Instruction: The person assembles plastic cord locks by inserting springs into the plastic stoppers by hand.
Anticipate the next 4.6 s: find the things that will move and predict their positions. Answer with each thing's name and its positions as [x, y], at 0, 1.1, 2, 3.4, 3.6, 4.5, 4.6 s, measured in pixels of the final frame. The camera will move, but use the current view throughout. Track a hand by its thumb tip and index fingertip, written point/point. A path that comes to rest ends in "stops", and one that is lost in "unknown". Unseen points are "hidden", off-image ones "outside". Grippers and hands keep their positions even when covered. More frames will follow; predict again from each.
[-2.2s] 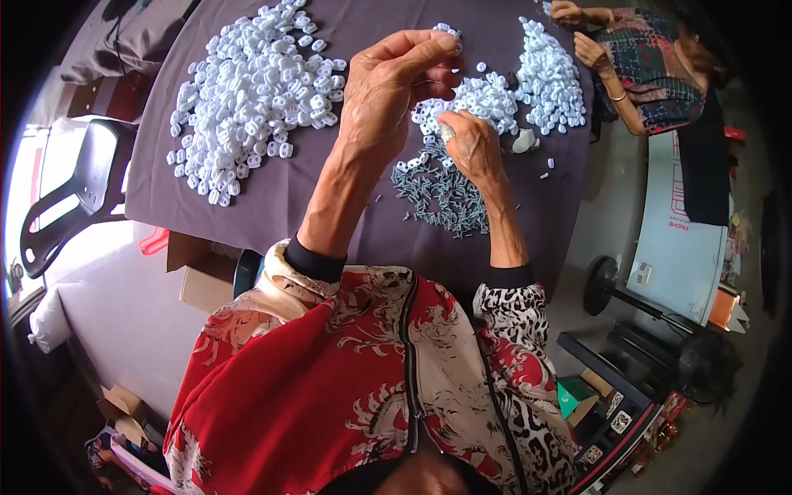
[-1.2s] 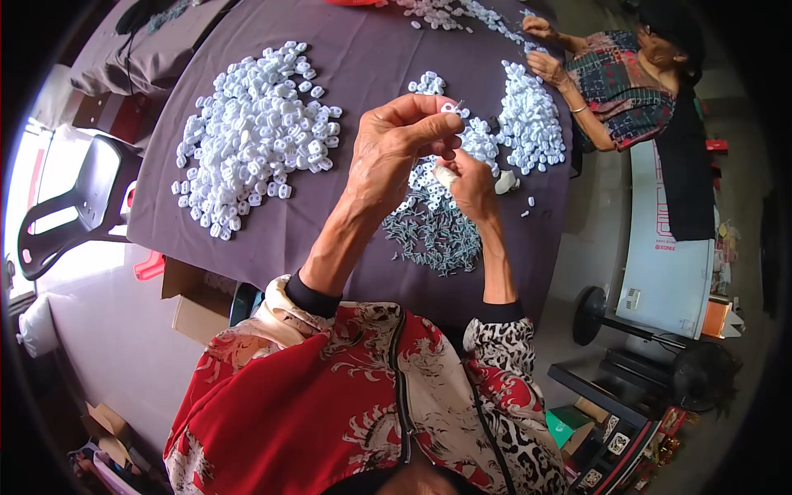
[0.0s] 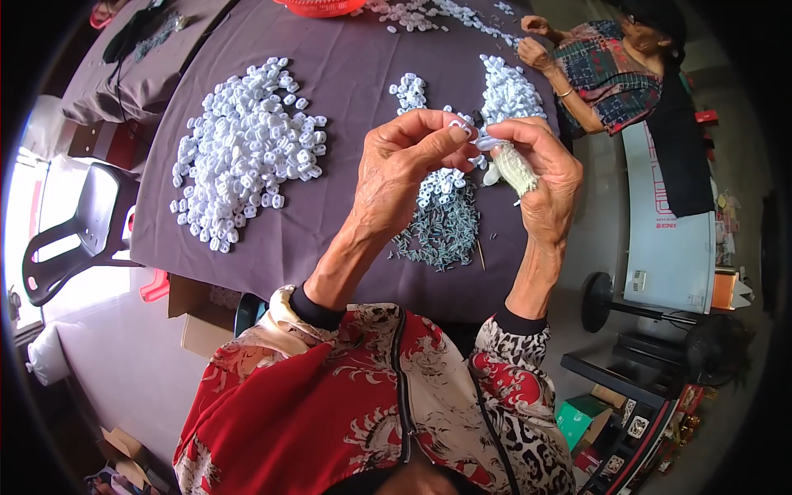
white plastic cord lock housing: [488, 141] [481, 129] [488, 127] [489, 113] [488, 115] [483, 113] [479, 113]
right hand: [499, 154]/[496, 127] [484, 145]/[488, 114] [494, 135]/[495, 110] [509, 132]/[497, 101] [509, 134]/[499, 101] [504, 131]/[496, 99] [497, 128]/[493, 100]

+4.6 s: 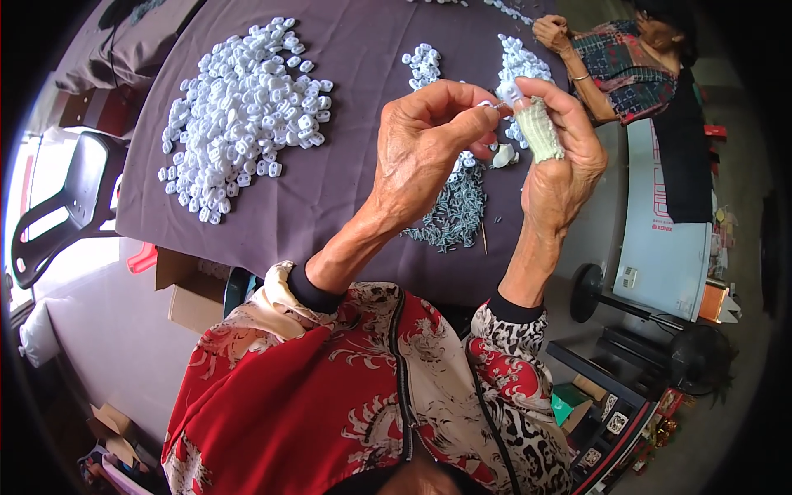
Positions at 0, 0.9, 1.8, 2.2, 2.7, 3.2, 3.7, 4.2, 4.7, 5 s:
white plastic cord lock housing: [510, 94] [510, 98] [501, 107] [497, 108] [496, 110] [488, 114] [492, 115] [492, 123] stops
left hand: [494, 113]/[498, 109] [490, 110]/[494, 113] [494, 117]/[491, 106] [491, 115]/[487, 114] [489, 117]/[488, 112] [484, 119]/[482, 114] [477, 108]/[481, 114] stops
right hand: [527, 112]/[527, 83] [526, 119]/[526, 87] [519, 119]/[515, 93] [515, 119]/[509, 94] [510, 123]/[506, 100] [501, 120]/[497, 104] [490, 132]/[496, 99] [492, 139]/[496, 105] [487, 142]/[492, 108] [488, 142]/[495, 111]

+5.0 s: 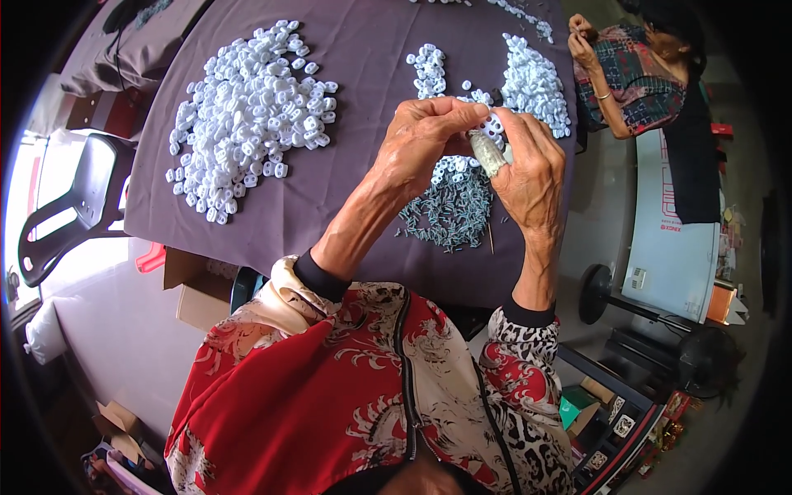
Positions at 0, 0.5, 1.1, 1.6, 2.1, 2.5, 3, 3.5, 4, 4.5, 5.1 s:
white plastic cord lock housing: [493, 124] [496, 127] [495, 131] [497, 136] [430, 84] hidden hidden hidden hidden hidden hidden
white plastic cord lock plunger: hidden hidden hidden hidden hidden hidden hidden [427, 130] [487, 125] [496, 130] [490, 131]
left hand: [482, 109]/[485, 119] [484, 111]/[488, 120] [484, 120]/[488, 124] [487, 126]/[491, 131] [419, 73]/[425, 79] [310, 89]/[310, 78] [393, 160]/[394, 151] [417, 120]/[419, 121] [478, 124]/[486, 122] [488, 129]/[494, 127] [485, 139]/[490, 124]
right hand: [492, 142]/[499, 111] [494, 140]/[502, 111] [485, 145]/[501, 119] [494, 146]/[502, 125] [473, 153]/[482, 135] [445, 154]/[443, 142] [439, 193]/[440, 183] [442, 187]/[440, 180] [518, 145]/[517, 130] [521, 145]/[517, 126] [511, 144]/[509, 130]

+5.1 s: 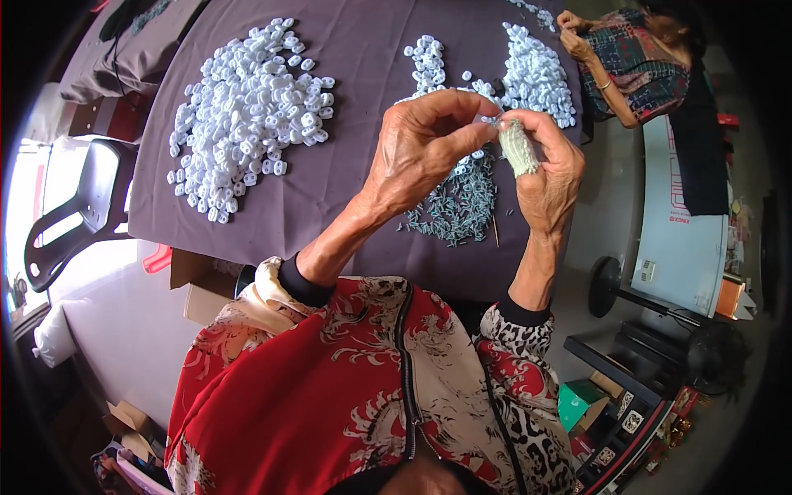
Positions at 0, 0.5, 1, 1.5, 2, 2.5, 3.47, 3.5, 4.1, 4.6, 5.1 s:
white plastic cord lock plunger: [488, 120] [471, 125] [456, 129] [473, 134] [472, 137] [472, 140] hidden hidden [477, 133] [482, 136] [485, 135]
small dark metal spring: [499, 121] hidden hidden hidden hidden hidden hidden hidden [491, 134] [495, 138] [498, 138]
left hand: [483, 129]/[488, 113] [473, 140]/[481, 126] [466, 135]/[462, 130] [469, 137]/[468, 138] [468, 140]/[467, 143] [468, 139]/[470, 137] [453, 130]/[459, 132] [453, 130]/[459, 132] [472, 129]/[479, 125] [480, 134]/[485, 130] [485, 136]/[489, 127]
right hand: [510, 133]/[507, 118] [499, 139]/[495, 126] [492, 145]/[483, 133] [481, 145]/[484, 129] [484, 144]/[482, 133] [482, 153]/[481, 143] [471, 141]/[473, 124] [472, 141]/[474, 123] [510, 142]/[501, 126] [504, 147]/[504, 134] [509, 149]/[509, 132]

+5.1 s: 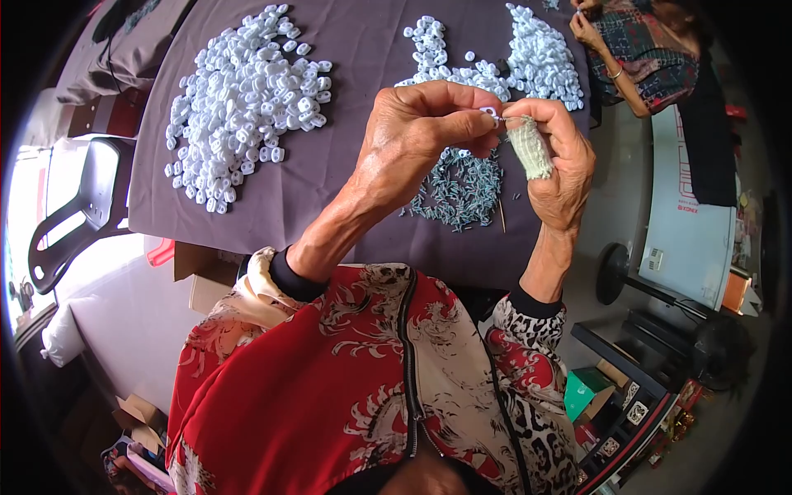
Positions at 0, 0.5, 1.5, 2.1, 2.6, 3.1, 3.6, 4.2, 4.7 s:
white plastic cord lock plunger: [489, 115] [493, 113] [464, 40] [396, 16] [425, 34] [486, 70] [477, 67] [491, 73] [494, 76]
small dark metal spring: [502, 119] [503, 118] [479, 40] [409, 14] [439, 31] [500, 70] [494, 65] [506, 74] [508, 78]
left hand: [489, 117]/[493, 107] [493, 114]/[496, 111] [459, 40]/[471, 37] [389, 18]/[399, 8] [425, 37]/[429, 25] [487, 71]/[488, 61] [484, 70]/[487, 63] [496, 73]/[497, 72] [494, 78]/[502, 79]
right hand: [515, 130]/[514, 113] [517, 127]/[516, 111] [475, 116]/[471, 108] [438, 104]/[425, 93] [432, 111]/[426, 103] [535, 79]/[521, 55] [535, 86]/[522, 45] [545, 95]/[525, 58] [535, 88]/[521, 70]

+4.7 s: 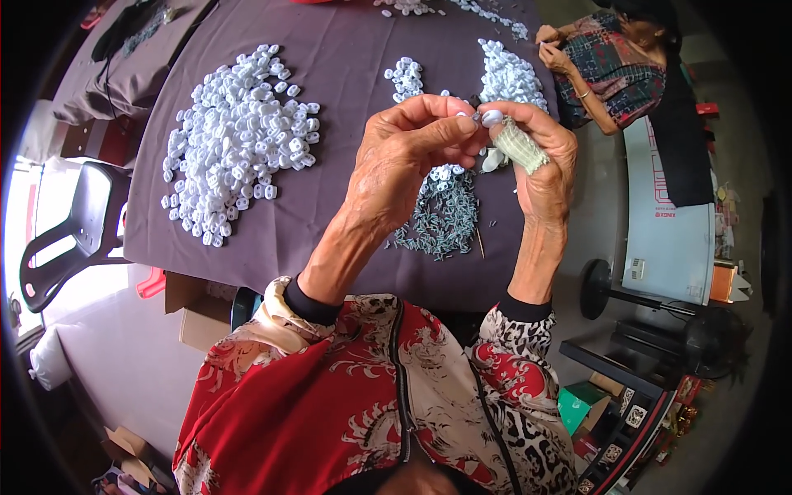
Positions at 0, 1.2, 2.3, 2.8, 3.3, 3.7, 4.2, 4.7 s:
white plastic cord lock housing: [491, 118] [484, 103] [478, 106] [472, 110] [469, 111] [469, 117] [475, 124] [478, 126]
left hand: [465, 118]/[471, 118] [465, 113]/[467, 119] [469, 119]/[469, 111] [470, 122]/[466, 108] [455, 109]/[461, 114] [447, 99]/[460, 114] [461, 115]/[466, 121] [460, 116]/[467, 122]
right hand: [500, 123]/[488, 108] [499, 109]/[490, 84] [496, 113]/[487, 90] [486, 119]/[482, 96] [474, 128]/[476, 94] [479, 138]/[479, 97] [482, 147]/[479, 104] [476, 140]/[477, 104]

